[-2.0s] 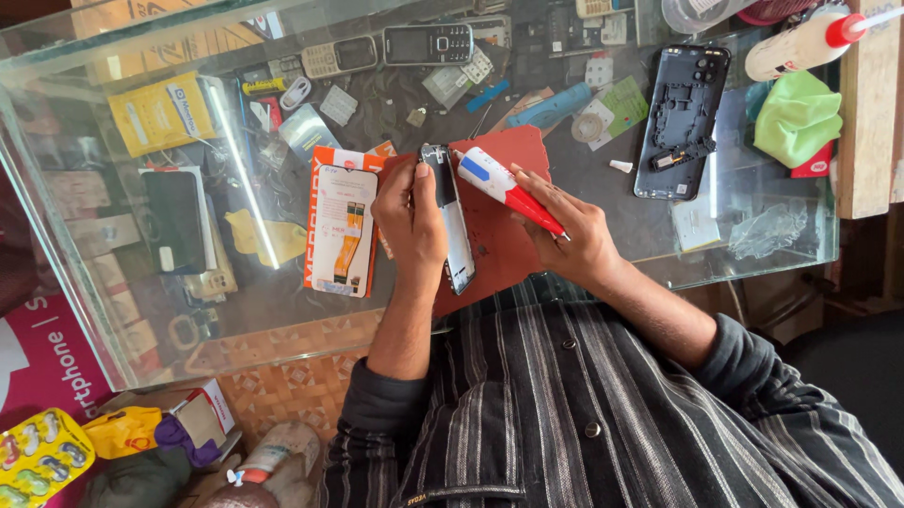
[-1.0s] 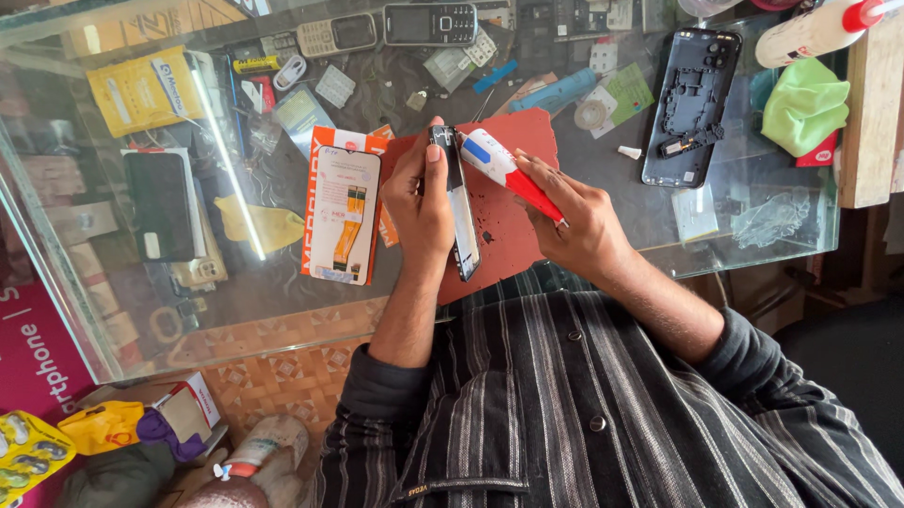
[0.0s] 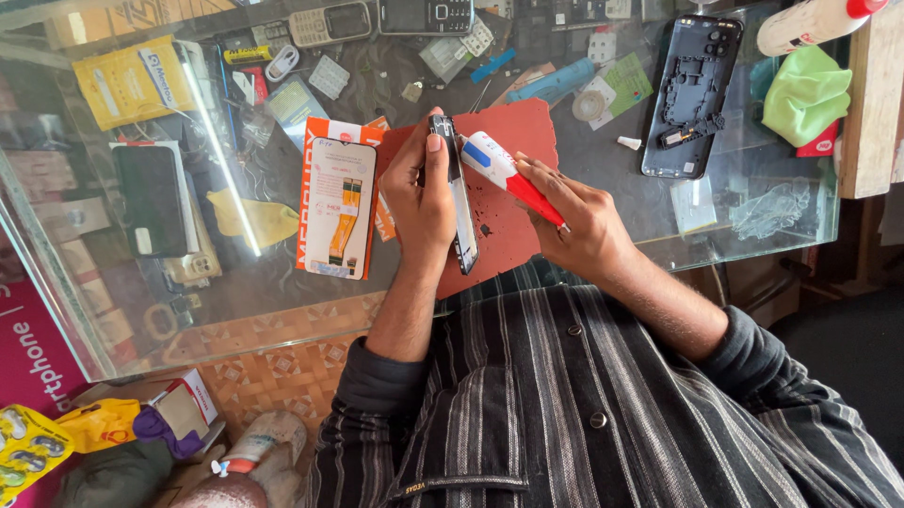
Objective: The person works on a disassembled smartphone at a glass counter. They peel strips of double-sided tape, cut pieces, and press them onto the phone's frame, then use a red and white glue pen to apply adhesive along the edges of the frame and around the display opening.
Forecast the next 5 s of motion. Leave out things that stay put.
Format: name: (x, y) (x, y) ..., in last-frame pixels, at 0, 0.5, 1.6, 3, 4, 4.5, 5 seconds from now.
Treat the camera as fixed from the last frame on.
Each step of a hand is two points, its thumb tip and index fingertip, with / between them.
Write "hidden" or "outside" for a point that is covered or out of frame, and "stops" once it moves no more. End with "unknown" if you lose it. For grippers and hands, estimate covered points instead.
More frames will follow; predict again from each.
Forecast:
red and white glue tube: (510, 176) (512, 187) (515, 208) (520, 233) (525, 251) (527, 260) (530, 269)
right hand: (530, 205)/(523, 162) (530, 212)/(524, 171) (540, 234)/(526, 193) (544, 256)/(530, 216) (554, 274)/(535, 234) (554, 281)/(538, 244) (554, 288)/(541, 254)

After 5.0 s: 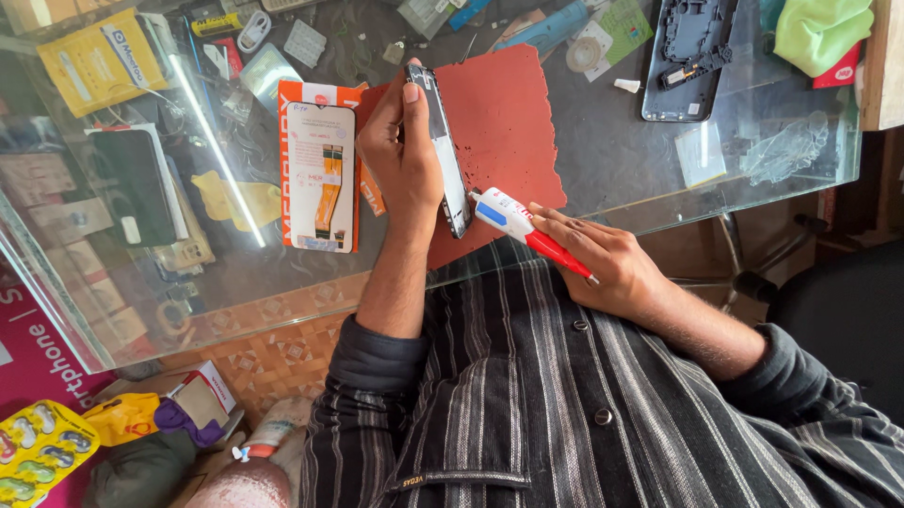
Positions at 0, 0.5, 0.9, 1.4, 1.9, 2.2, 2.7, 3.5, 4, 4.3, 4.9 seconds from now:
smartphone frame: (444, 151) (443, 151) (440, 151) (418, 118) (436, 151) (436, 150) (438, 150) (442, 151) stops
red and white glue tube: (530, 233) (536, 242) (554, 251) (577, 176) (545, 168) (544, 171) (542, 171) (542, 171) (541, 175) (541, 179) (540, 188)
left hand: (412, 89)/(410, 60) (410, 90)/(410, 60) (420, 91)/(419, 88) (397, 127)/(387, 127) (431, 175)/(410, 161) (431, 172)/(411, 163) (435, 173)/(413, 158) (440, 174)/(419, 157) stops
right hand: (556, 251)/(541, 216) (557, 261)/(544, 226) (568, 267)/(562, 228) (581, 197)/(594, 154) (556, 194)/(558, 151) (557, 197)/(558, 157) (563, 199)/(559, 157) (562, 200)/(557, 156) (568, 204)/(557, 158) (567, 203)/(558, 162) (565, 210)/(556, 173)

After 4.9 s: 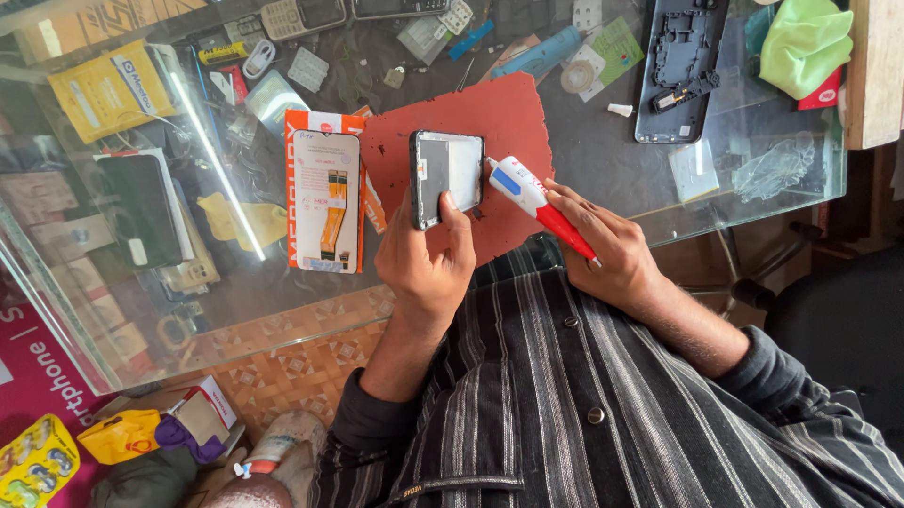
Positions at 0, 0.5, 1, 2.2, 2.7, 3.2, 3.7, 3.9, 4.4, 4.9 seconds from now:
smartphone frame: (448, 175) (448, 174) (447, 175) (446, 175) (419, 182) (464, 165) (490, 178) (482, 179) (484, 176) (489, 175)
red and white glue tube: (538, 206) (541, 216) (541, 224) (545, 244) (648, 177) (540, 175) (549, 138) (530, 134) (569, 140) (542, 145)
left hand: (445, 195)/(422, 179) (445, 195)/(425, 180) (445, 195)/(424, 181) (446, 195)/(424, 181) (400, 190)/(370, 177) (388, 196)/(413, 166) (433, 171)/(465, 180) (442, 174)/(455, 181) (460, 169)/(437, 117) (474, 160)/(447, 96)
right hand: (563, 228)/(553, 192) (564, 238)/(553, 202) (564, 246)/(556, 210) (561, 262)/(556, 225) (646, 198)/(660, 161) (560, 183)/(537, 163) (571, 149)/(553, 131) (549, 141)/(529, 124) (569, 161)/(576, 120) (551, 172)/(555, 128)

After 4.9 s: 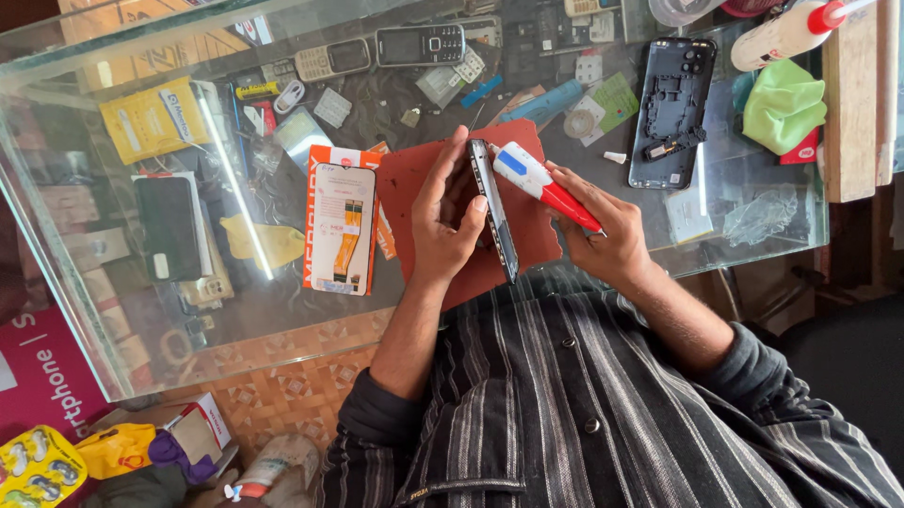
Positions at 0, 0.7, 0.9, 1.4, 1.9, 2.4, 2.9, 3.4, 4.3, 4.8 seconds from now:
red and white glue tube: (544, 185) (541, 186) (542, 188) (544, 197) (546, 206) (550, 218) (553, 228) (556, 239) (564, 258) (569, 267)
right hand: (551, 209)/(556, 170) (555, 210)/(554, 174) (558, 212)/(555, 177) (559, 220)/(556, 185) (563, 231)/(558, 193) (570, 242)/(562, 205) (570, 253)/(562, 215) (575, 261)/(566, 225) (584, 279)/(574, 242) (586, 285)/(577, 249)

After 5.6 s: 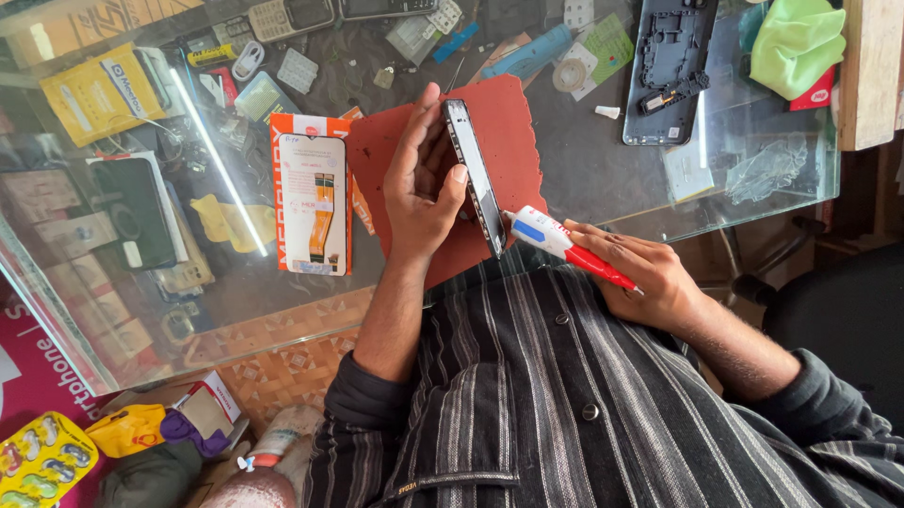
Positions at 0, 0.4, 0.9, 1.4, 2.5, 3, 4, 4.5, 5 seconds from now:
smartphone frame: (475, 178) (474, 177) (473, 178) (453, 185) (460, 178) stops
red and white glue tube: (569, 248) (574, 255) (584, 270) (609, 234) (575, 267) (575, 269) (575, 273) stops
left hand: (458, 165)/(432, 105) (459, 164)/(433, 105) (459, 164)/(430, 104) (421, 185)/(429, 165) (466, 194)/(440, 149) stops
right hand: (581, 265)/(577, 232) (594, 272)/(580, 240) (604, 282)/(592, 251) (617, 254)/(620, 212) (589, 291)/(581, 245) unknown

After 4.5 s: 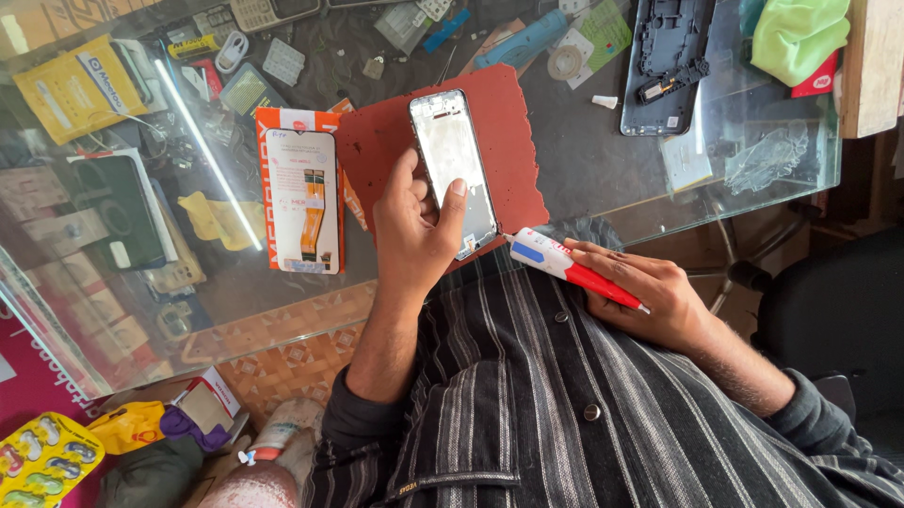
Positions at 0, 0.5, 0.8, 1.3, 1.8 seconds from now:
smartphone frame: (453, 172) (453, 172) (451, 173) (430, 144) (437, 146)
red and white glue tube: (572, 268) (571, 270) (575, 266) (600, 240) (564, 248)
left hand: (459, 183)/(436, 142) (458, 182)/(436, 143) (451, 178)/(430, 142) (399, 164)/(399, 124) (407, 180)/(398, 125)
right hand: (589, 294)/(579, 249) (588, 297)/(578, 252) (592, 289)/(583, 245) (610, 257)/(613, 212) (579, 266)/(573, 225)

